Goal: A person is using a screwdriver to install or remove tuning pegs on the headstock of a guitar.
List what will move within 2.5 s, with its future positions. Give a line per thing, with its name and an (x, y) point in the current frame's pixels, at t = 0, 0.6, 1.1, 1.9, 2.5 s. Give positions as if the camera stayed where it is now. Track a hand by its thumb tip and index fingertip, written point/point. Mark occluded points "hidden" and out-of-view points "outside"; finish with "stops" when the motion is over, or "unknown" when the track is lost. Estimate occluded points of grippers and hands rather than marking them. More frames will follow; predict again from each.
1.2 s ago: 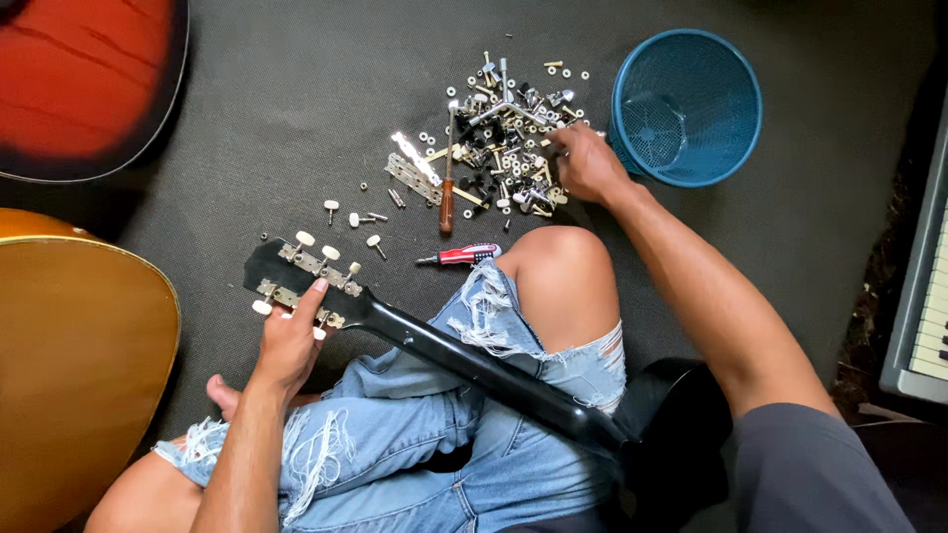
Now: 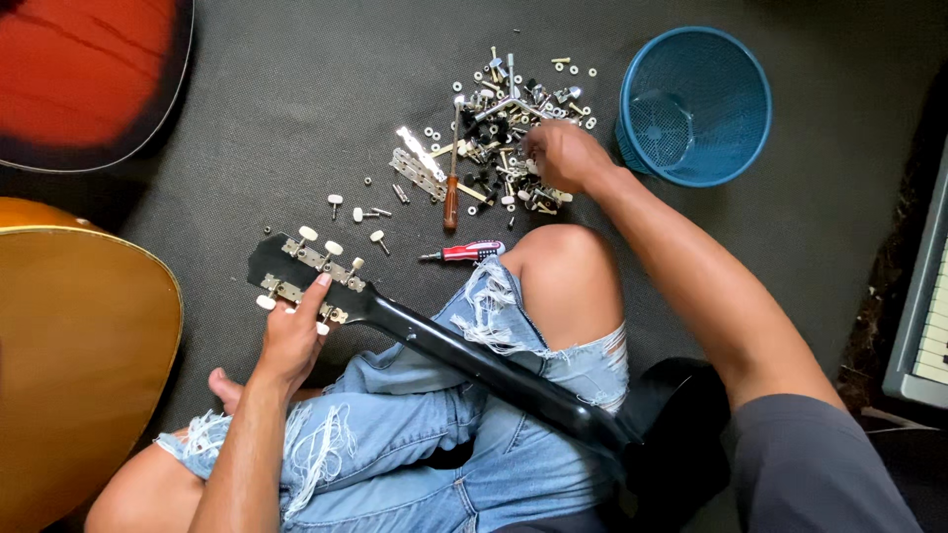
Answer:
black guitar: (477, 364) (476, 361) (477, 361) (477, 365) (458, 380)
small metal screw: hidden hidden hidden (413, 203) (334, 288)
left hand: (334, 268)/(332, 263) (335, 263)/(333, 268) (323, 274)/(327, 261) (328, 268)/(323, 271) (309, 276)/(312, 265)
right hand: (540, 153)/(524, 154) (530, 140)/(525, 132) (510, 135)/(513, 134) (423, 214)/(414, 204) (351, 294)/(342, 288)

